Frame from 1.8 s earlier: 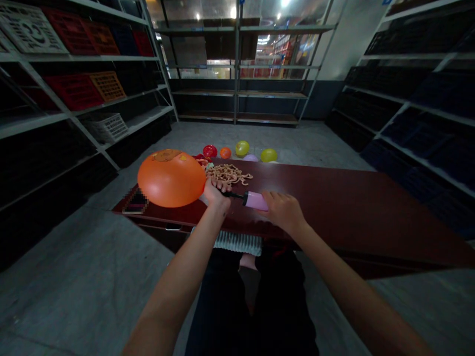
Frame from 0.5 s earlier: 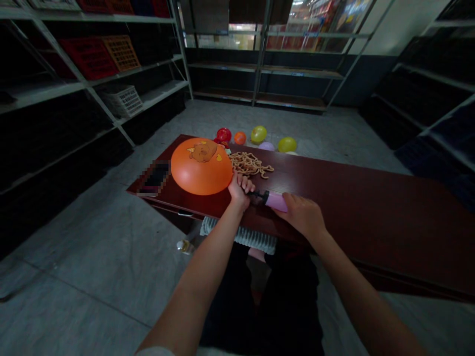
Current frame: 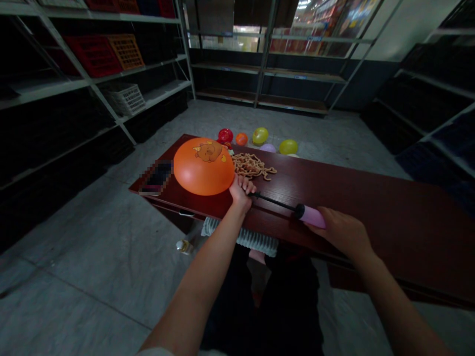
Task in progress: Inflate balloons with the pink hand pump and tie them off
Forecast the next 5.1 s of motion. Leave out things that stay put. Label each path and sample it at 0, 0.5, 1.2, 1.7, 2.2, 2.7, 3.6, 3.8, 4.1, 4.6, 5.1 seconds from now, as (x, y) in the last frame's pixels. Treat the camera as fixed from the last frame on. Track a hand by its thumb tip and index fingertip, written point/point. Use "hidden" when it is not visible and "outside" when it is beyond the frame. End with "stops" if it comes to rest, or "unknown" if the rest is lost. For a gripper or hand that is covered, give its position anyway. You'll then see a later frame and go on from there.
orange balloon with cartoon print: (204, 166) (200, 166) (201, 166) (206, 169) (202, 173) (202, 162) (183, 144) (173, 136) (191, 142) (200, 134) (175, 153)
pink hand pump: (310, 216) (267, 200) (310, 218) (280, 207) (295, 213) (318, 220) (297, 211) (306, 212) (309, 208) (291, 198) (312, 210)
left hand: (235, 171)/(240, 186) (235, 170)/(239, 186) (236, 171)/(239, 186) (242, 173)/(245, 189) (240, 173)/(244, 189) (245, 167)/(249, 184) (230, 153)/(234, 169) (224, 148)/(231, 165) (241, 150)/(247, 169) (248, 154)/(252, 170) (229, 156)/(233, 169)
right hand: (310, 222)/(318, 214) (269, 206)/(279, 201) (309, 224)/(318, 215) (281, 213)/(290, 209) (294, 218)/(304, 211) (313, 222)/(324, 215) (295, 214)/(303, 206) (304, 217)/(311, 207) (305, 213)/(312, 205) (291, 207)/(299, 200) (309, 215)/(317, 206)

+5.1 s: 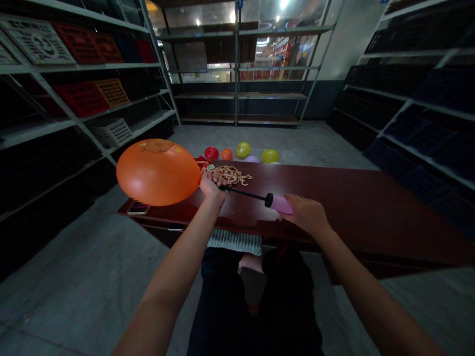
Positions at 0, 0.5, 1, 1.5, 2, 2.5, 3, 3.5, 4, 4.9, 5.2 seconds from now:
orange balloon with cartoon print: (158, 172) (174, 167) (161, 165) (149, 169) (170, 156) (149, 168) (172, 164) (170, 165) (148, 165) (162, 169) (142, 174)
pink hand pump: (280, 204) (260, 198) (270, 203) (267, 202) (255, 198) (273, 205) (265, 199) (261, 199) (274, 201) (262, 198) (272, 202)
left hand: (206, 169)/(209, 179) (223, 170)/(227, 183) (207, 166)/(211, 177) (201, 165)/(207, 177) (217, 165)/(220, 176) (199, 166)/(204, 177) (218, 163)/(224, 178) (212, 167)/(214, 177) (197, 162)/(203, 175) (207, 165)/(211, 176) (196, 165)/(200, 175)
right hand: (281, 210)/(287, 201) (262, 207)/(268, 199) (271, 210)/(278, 200) (268, 208)/(274, 202) (257, 204)/(265, 198) (274, 211)/(280, 202) (264, 206)/(271, 199) (265, 205)/(271, 196) (273, 207)/(278, 198) (265, 206)/(271, 194) (274, 209)/(279, 197)

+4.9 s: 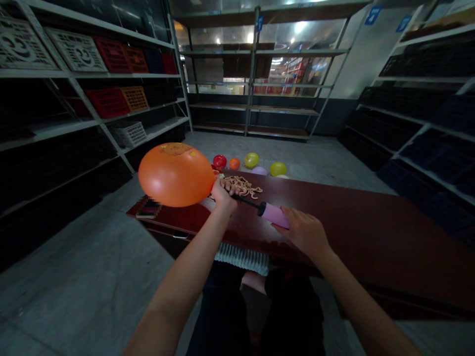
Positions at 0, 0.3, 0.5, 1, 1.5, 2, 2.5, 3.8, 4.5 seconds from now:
orange balloon with cartoon print: (176, 175) (157, 179) (168, 169) (184, 173) (168, 178) (159, 183) (171, 186) (277, 149) (276, 149)
pink hand pump: (273, 214) (283, 219) (282, 220) (264, 211) (268, 215) (272, 215) (253, 213) (262, 213) (262, 213)
left hand: (220, 175)/(222, 186) (208, 174)/(212, 185) (211, 174)/(215, 186) (230, 178)/(234, 192) (213, 178)/(215, 189) (208, 180)/(212, 191) (220, 182)/(225, 196) (261, 185)/(261, 181) (275, 181)/(276, 183)
right hand: (276, 222)/(282, 210) (285, 227)/(291, 214) (280, 228)/(285, 215) (262, 219)/(265, 206) (272, 220)/(267, 204) (272, 222)/(269, 206) (256, 220)/(243, 204) (265, 180)/(262, 173) (276, 180)/(273, 182)

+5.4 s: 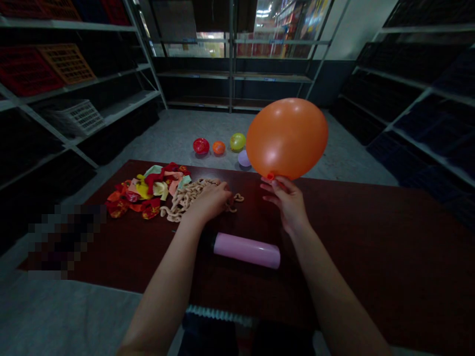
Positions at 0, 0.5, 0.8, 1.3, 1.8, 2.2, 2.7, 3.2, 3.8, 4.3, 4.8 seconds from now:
orange balloon with cartoon print: (287, 138) (300, 132) (291, 93) (261, 94) (258, 103) (261, 120) (247, 110) (245, 141) (265, 121) (276, 110) (240, 119)
short beige string: (232, 199) (231, 181) (246, 132) (250, 130) (255, 123) (262, 139) (260, 136) (267, 153) (247, 149) (249, 165) (288, 157)
left hand: (228, 206)/(231, 205) (232, 160)/(233, 165) (254, 133)/(251, 125) (260, 157)/(272, 135) (261, 160)/(272, 133) (268, 165)/(276, 144) (251, 146)/(259, 143) (259, 157)/(270, 150) (251, 134)/(249, 137) (258, 142)/(257, 142) (272, 162)/(277, 158)
right hand: (271, 180)/(270, 177) (275, 177)/(275, 174) (266, 152)/(266, 151) (251, 157)/(248, 153) (257, 161)/(258, 153) (262, 165)/(262, 158) (253, 151)/(247, 151) (269, 139)/(256, 146) (245, 161)/(240, 158) (252, 158)/(251, 163) (281, 146)/(288, 157)

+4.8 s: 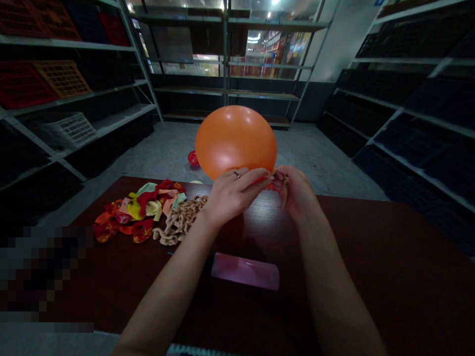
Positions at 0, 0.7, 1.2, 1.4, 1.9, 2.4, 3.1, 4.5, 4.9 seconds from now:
orange balloon with cartoon print: (236, 144) (245, 159) (264, 150) (264, 155) (266, 169) (275, 178) (275, 175) (275, 158) (267, 167)
short beige string: (282, 181) (266, 192) (267, 192) (265, 185) (255, 182) (263, 187) (260, 170) (268, 161) (264, 168)
left hand: (267, 186)/(272, 181) (254, 183)/(259, 176) (257, 184)/(257, 183) (256, 178)/(254, 179) (253, 174)/(249, 176) (266, 182)/(261, 179) (266, 168)/(263, 163) (270, 176)/(278, 165) (264, 171)/(264, 173)
right hand: (275, 170)/(282, 180) (260, 177)/(265, 189) (261, 172)/(261, 191) (263, 174)/(259, 187) (265, 187)/(260, 190) (268, 182)/(257, 180) (259, 183)/(255, 185) (274, 171)/(267, 174) (271, 172)/(266, 175)

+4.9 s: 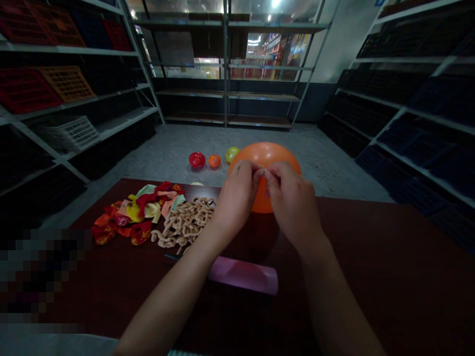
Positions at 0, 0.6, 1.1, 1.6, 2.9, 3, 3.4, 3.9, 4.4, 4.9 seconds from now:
orange balloon with cartoon print: (264, 168) (264, 158) (270, 162) (263, 141) (268, 154) (266, 154) (262, 136) (271, 143) (273, 107) (267, 132)
short beige string: (261, 169) (255, 173) (265, 175) (266, 169) (255, 176) (255, 174) (249, 163) (236, 169) (232, 166) (246, 165)
left hand: (261, 171)/(261, 174) (254, 169)/(256, 176) (267, 178)/(262, 175) (265, 173)/(261, 170) (268, 182)/(256, 178) (265, 179)/(256, 175) (257, 172)/(253, 170) (227, 147)/(232, 159) (218, 143)/(230, 162) (241, 156)/(244, 163)
right hand: (268, 172)/(263, 176) (262, 176)/(256, 180) (268, 175)/(266, 182) (265, 171)/(263, 174) (265, 173)/(257, 176) (264, 173)/(257, 175) (258, 173)/(254, 177) (247, 183)/(244, 190) (249, 182)/(249, 188) (258, 172)/(254, 183)

